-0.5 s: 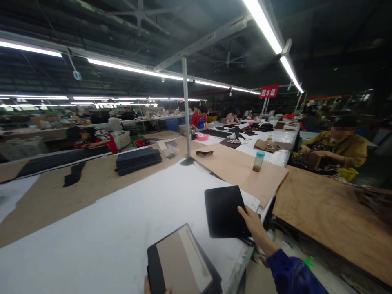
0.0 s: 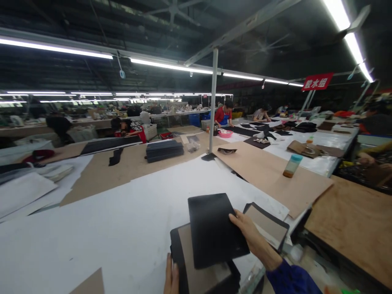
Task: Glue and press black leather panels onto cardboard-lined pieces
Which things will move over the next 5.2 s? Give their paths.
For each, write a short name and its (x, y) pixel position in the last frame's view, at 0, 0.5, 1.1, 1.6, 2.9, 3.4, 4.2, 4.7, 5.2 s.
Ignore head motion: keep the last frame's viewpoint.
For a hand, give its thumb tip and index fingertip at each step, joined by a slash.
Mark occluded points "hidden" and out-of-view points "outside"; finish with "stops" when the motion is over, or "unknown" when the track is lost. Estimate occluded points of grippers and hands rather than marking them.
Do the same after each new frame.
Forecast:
black leather panel with cardboard lining: (215, 229) (202, 257) stops
right hand: (227, 214)/(222, 211) (218, 231)/(215, 226) (190, 217)/(194, 216) (194, 215)/(193, 210) (175, 236)/(179, 240) (219, 227)/(215, 213) (211, 240)/(209, 222) (260, 238)/(264, 223) (269, 234)/(262, 226)

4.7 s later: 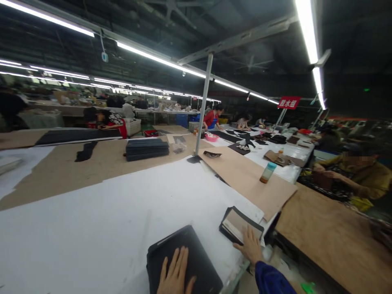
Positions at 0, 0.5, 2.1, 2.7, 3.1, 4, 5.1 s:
black leather panel with cardboard lining: (243, 226) (244, 224) (184, 263) (184, 263) hidden hidden hidden
black leather panel with cardboard lining: hidden hidden (243, 228) (228, 221) (186, 269) (184, 260) (184, 260)
right hand: (239, 243)/(243, 228) (248, 239)/(242, 231) (246, 250)/(242, 233) (245, 219)/(240, 212) (208, 256)/(207, 239) (210, 237)/(207, 230) (184, 204)/(179, 219)

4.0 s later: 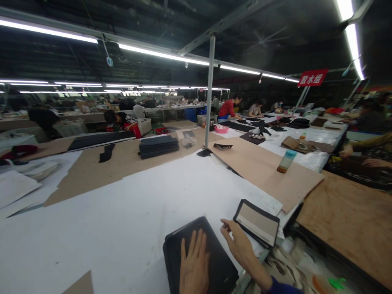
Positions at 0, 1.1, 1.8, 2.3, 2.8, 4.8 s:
right hand: (221, 229)/(218, 222) (195, 197)/(191, 212) (193, 210)/(196, 209) (238, 215)/(240, 211) (265, 235)/(259, 225) (215, 227)/(213, 216)

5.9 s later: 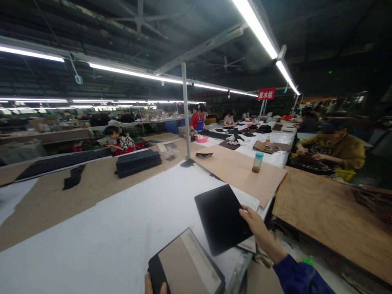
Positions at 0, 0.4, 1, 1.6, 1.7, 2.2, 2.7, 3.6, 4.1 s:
black leather panel with cardboard lining: (222, 218) (185, 276) (180, 279) stops
right hand: (239, 207)/(235, 206) (201, 255)/(200, 241) (206, 257)/(203, 245) (160, 241)/(164, 238) (158, 237)/(164, 234) (158, 247)/(154, 240) (164, 239)/(159, 232) (194, 254)/(184, 248) (184, 253)/(178, 247)

